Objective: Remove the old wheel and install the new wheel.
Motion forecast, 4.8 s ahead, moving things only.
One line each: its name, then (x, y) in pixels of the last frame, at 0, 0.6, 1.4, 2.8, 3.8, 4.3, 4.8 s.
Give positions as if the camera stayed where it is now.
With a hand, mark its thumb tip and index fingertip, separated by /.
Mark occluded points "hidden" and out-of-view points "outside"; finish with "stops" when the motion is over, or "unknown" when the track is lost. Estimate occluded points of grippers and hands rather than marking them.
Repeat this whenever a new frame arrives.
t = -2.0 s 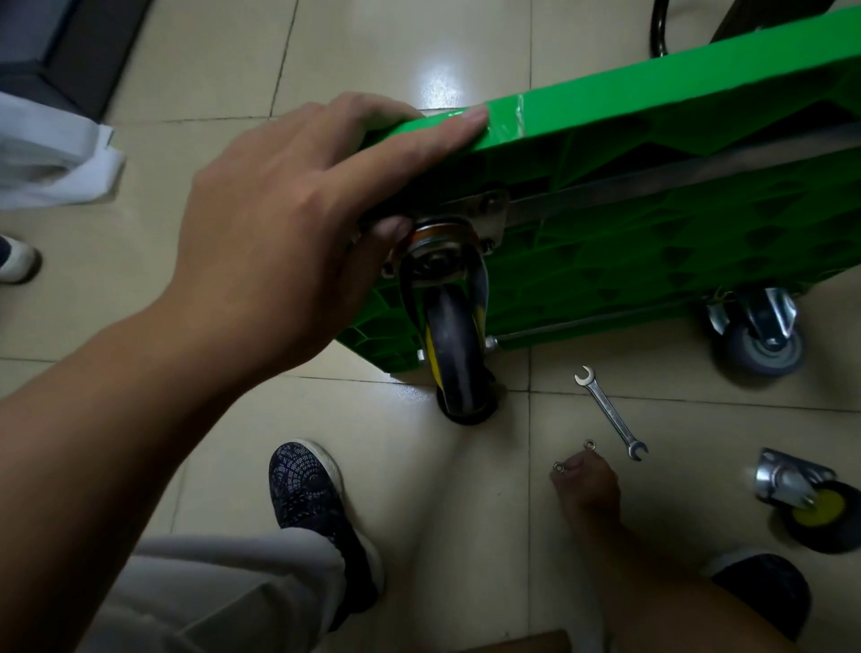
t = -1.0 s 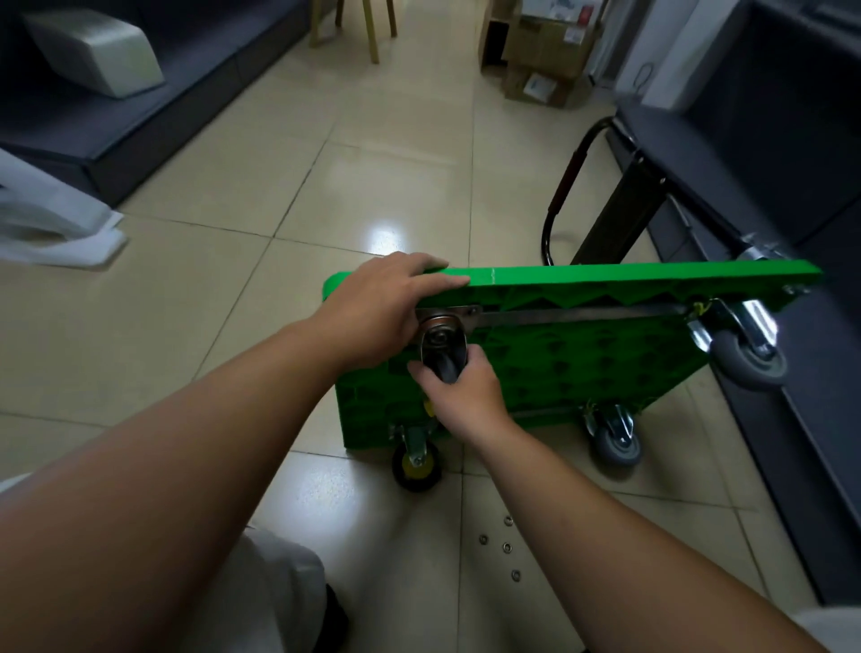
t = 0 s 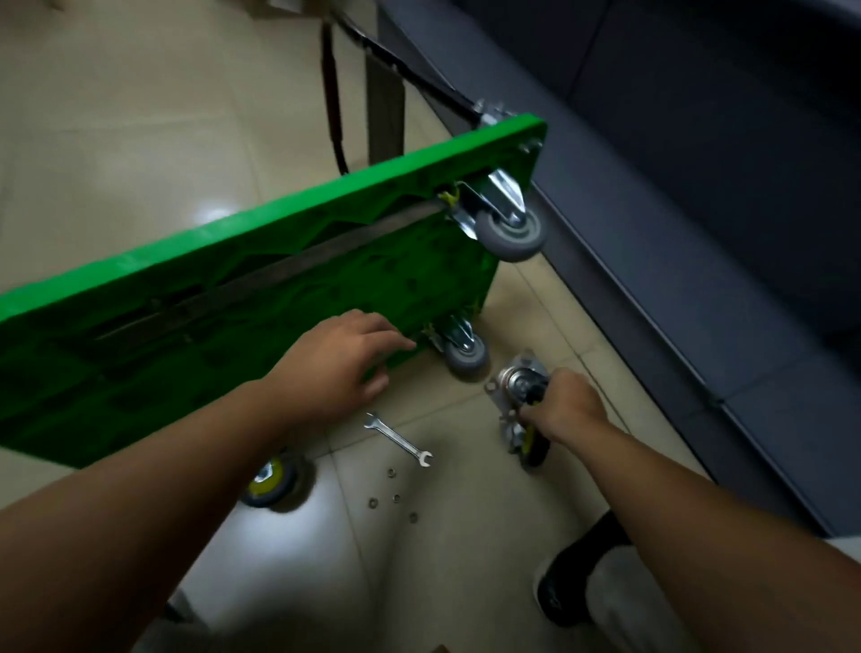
green platform cart: (296, 303) (296, 303) (296, 303) (296, 303) (377, 280) stops
black and yellow caster wheel: (527, 393) (557, 387) (550, 387) stops
black and yellow caster wheel: (525, 442) (525, 442) (522, 427) (390, 387) (146, 401) (118, 374) (116, 371)
left hand: (382, 373)/(410, 347) (469, 418)/(472, 393) (459, 429)/(459, 411) (288, 393)/(285, 346) outside (56, 369)/outside (46, 352)/outside
right hand: (516, 413)/(543, 394) (546, 404)/(569, 398) (511, 391)/(539, 386) (366, 407)/(394, 352) (118, 433)/(151, 365) (77, 409)/(117, 341) (69, 401)/(127, 346)

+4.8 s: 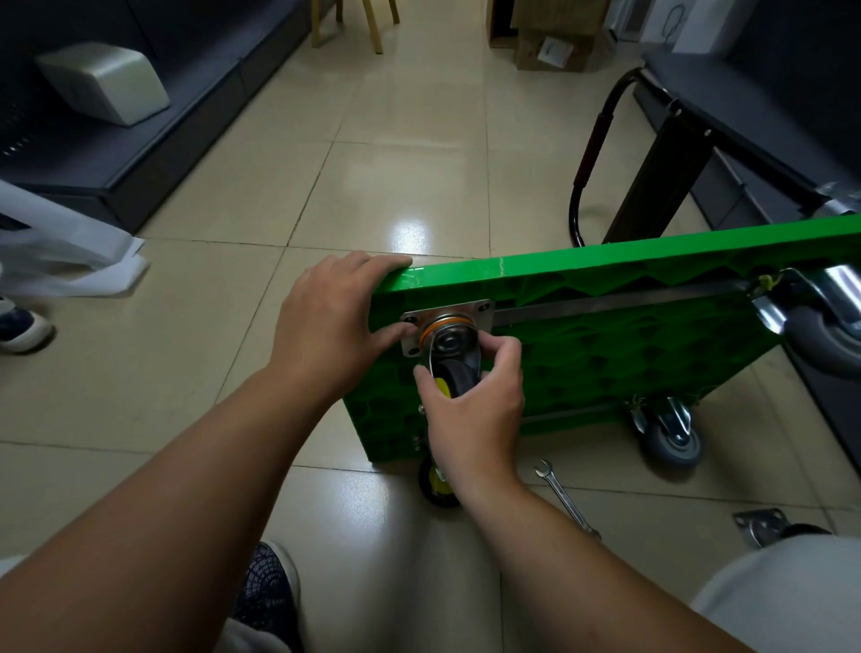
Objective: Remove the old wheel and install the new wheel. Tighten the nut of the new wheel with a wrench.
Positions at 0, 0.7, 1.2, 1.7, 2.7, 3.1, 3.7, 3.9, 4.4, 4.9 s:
green platform cart: (592, 330) (593, 332) (589, 331) (566, 326) (542, 270) (521, 279) (517, 275) (517, 275) (531, 267) (532, 280)
black and yellow caster wheel: (451, 357) (449, 358) (450, 355) (446, 373) (533, 349) (539, 352) (540, 351) (539, 353) (559, 364) (595, 375)
small steel nut: (565, 594) (565, 594) (565, 594) (565, 594) (565, 594) (565, 594) (566, 593) (559, 584) (575, 442) (608, 418)
left hand: (410, 324)/(400, 254) (406, 321)/(394, 259) (405, 317)/(391, 266) (402, 345)/(377, 305) (486, 337)/(499, 255) (472, 335)/(496, 261) (473, 335)/(496, 263) (468, 335)/(493, 262) (497, 340)/(517, 264) (533, 378)/(545, 293)
right hand: (415, 367)/(471, 341) (415, 369)/(467, 339) (419, 371)/(467, 336) (419, 399)/(468, 347) (512, 377)/(538, 311) (535, 564)/(555, 535) (564, 596)/(576, 599) (555, 585)/(563, 588) (573, 458)/(580, 445) (601, 436)/(618, 420)

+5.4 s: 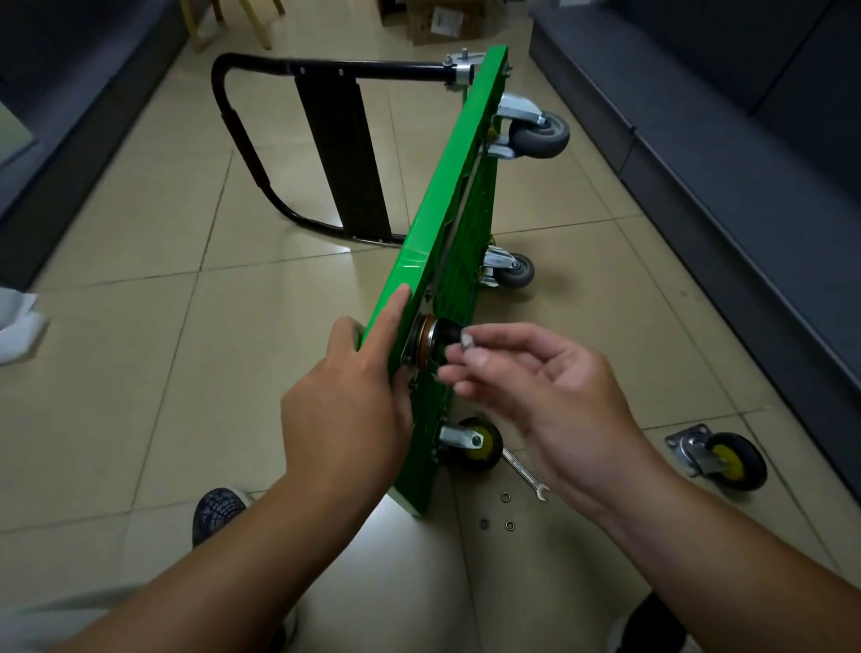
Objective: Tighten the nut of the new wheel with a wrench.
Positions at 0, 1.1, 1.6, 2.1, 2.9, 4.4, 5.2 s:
green platform cart: (451, 249) (447, 248) (443, 253) (441, 250) (441, 252) (440, 251) (428, 261)
black and yellow caster wheel: (441, 341) (444, 334) (439, 331) (441, 332) (456, 342) (495, 363) (495, 363)
small steel nut: (467, 342) (412, 358) stops
left hand: (401, 373)/(395, 287) (399, 369)/(390, 283) (400, 369)/(391, 281) (400, 371)/(391, 281) (398, 372)/(391, 279) (414, 385)/(397, 281) (408, 395)/(398, 297)
right hand: (470, 367)/(471, 343) (414, 370)/(414, 354) (413, 361)/(413, 358) (415, 362)/(413, 361) (413, 378)/(414, 365) (489, 400)/(488, 420) (531, 499)/(536, 482)

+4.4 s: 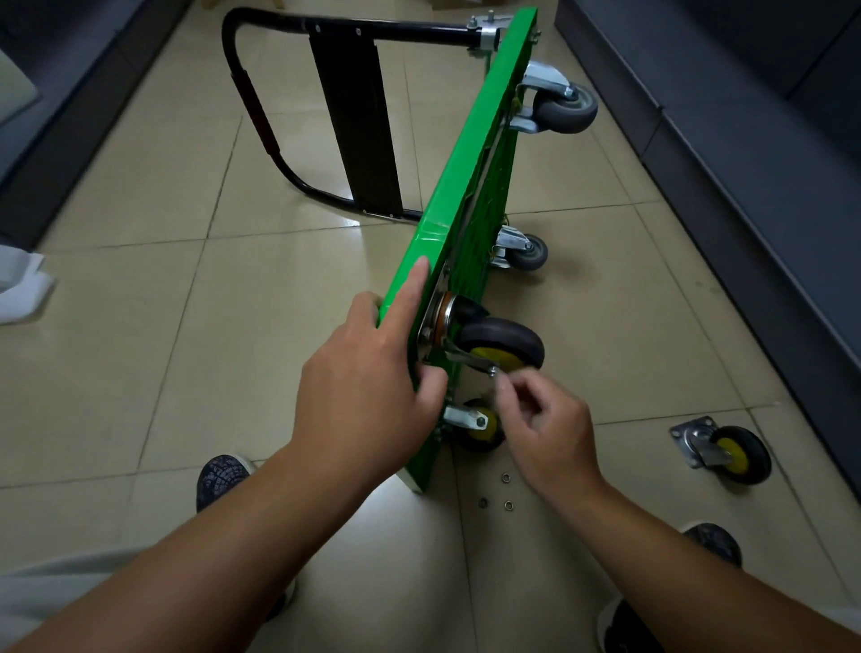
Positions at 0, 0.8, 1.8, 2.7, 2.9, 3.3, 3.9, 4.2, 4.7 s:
green platform cart: (461, 222) (448, 233) (463, 237) (497, 242) (514, 240) (521, 227) (511, 232) stops
silver open-end wrench: hidden (521, 451) (524, 470) (679, 385) (618, 389) (497, 389) (494, 397) (506, 444) (542, 404)
left hand: (427, 362)/(414, 253) (420, 371)/(413, 270) (419, 368)/(419, 269) (460, 355)/(454, 257) (505, 390)/(488, 270) (511, 407)/(504, 274) (505, 407)/(500, 278) (503, 396)/(498, 277) (502, 398)/(495, 277)
right hand: (500, 381)/(498, 401) (530, 481)/(536, 464) (522, 497)/(528, 497) (678, 447)/(658, 441) (628, 409)/(591, 438) (505, 411)/(483, 434) (498, 412)/(482, 448) (503, 385)/(493, 450) (546, 429)/(527, 456)

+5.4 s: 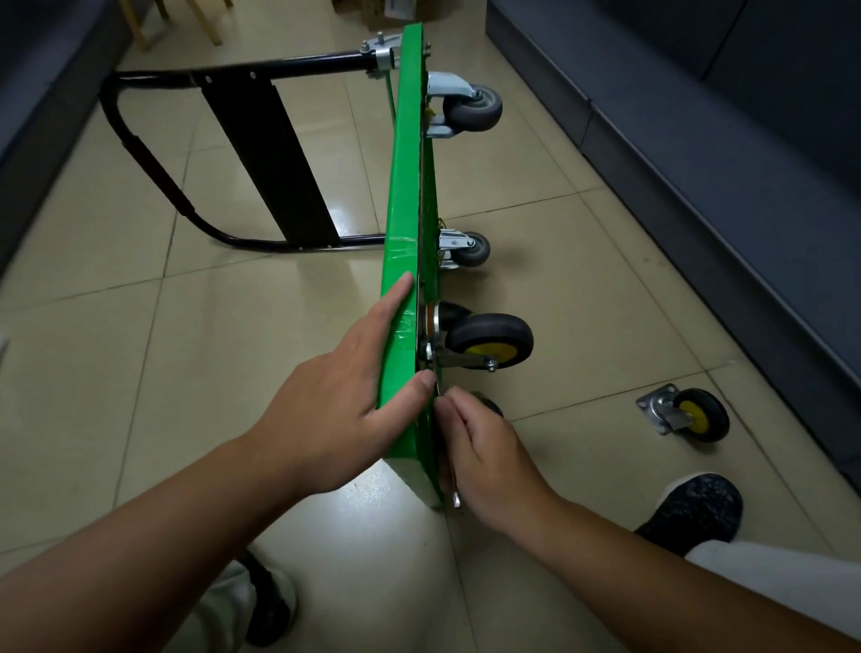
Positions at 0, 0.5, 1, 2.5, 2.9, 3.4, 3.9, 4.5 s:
silver open-end wrench: (441, 411) (474, 387) (453, 384) (446, 372) (435, 376) (448, 418) (469, 439) (437, 370)
left hand: (426, 380)/(409, 273) (423, 363)/(406, 269) (423, 367)/(408, 269) (422, 369)/(407, 271) (418, 369)/(406, 273) (421, 360)/(406, 271) (419, 360)/(402, 266) (416, 368)/(405, 271)
right hand: (434, 398)/(433, 434) (442, 345)/(451, 386) (466, 395)/(450, 421) (450, 378)/(439, 393) (434, 391)/(425, 401) (432, 387)/(436, 430) (449, 376)/(449, 428) (436, 381)/(429, 386)

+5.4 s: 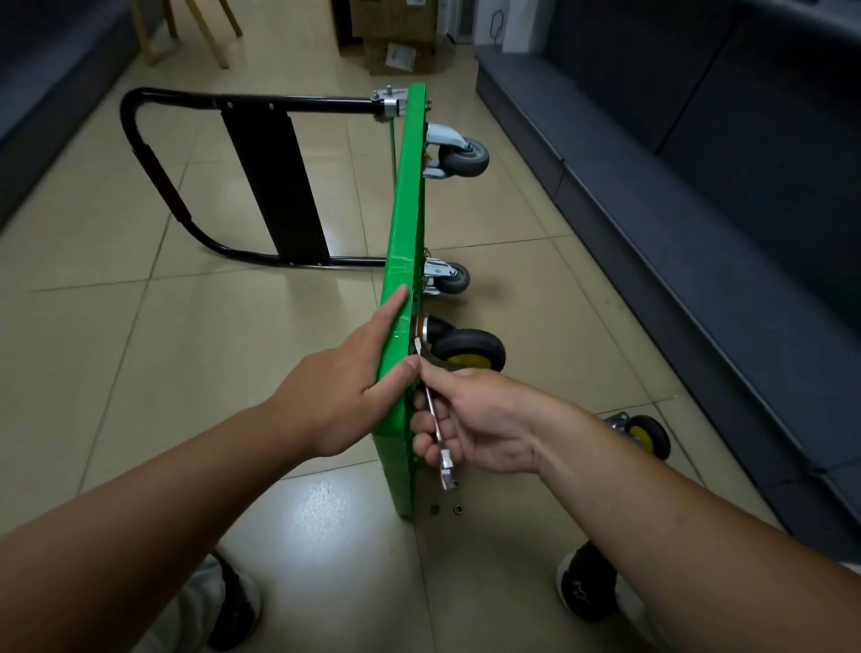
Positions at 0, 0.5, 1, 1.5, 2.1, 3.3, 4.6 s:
green platform cart: (409, 256) (412, 256) (418, 252) (414, 256) (426, 252) (416, 257) (424, 252)
silver open-end wrench: (433, 413) (431, 374) (418, 382) (426, 384) (427, 379) (462, 393) (420, 393)
right hand: (413, 355)/(414, 404) (429, 384)/(432, 401) (409, 382)/(408, 412) (431, 388)/(431, 445) (433, 391)/(420, 387) (469, 404)/(461, 397) (421, 407)/(402, 408)

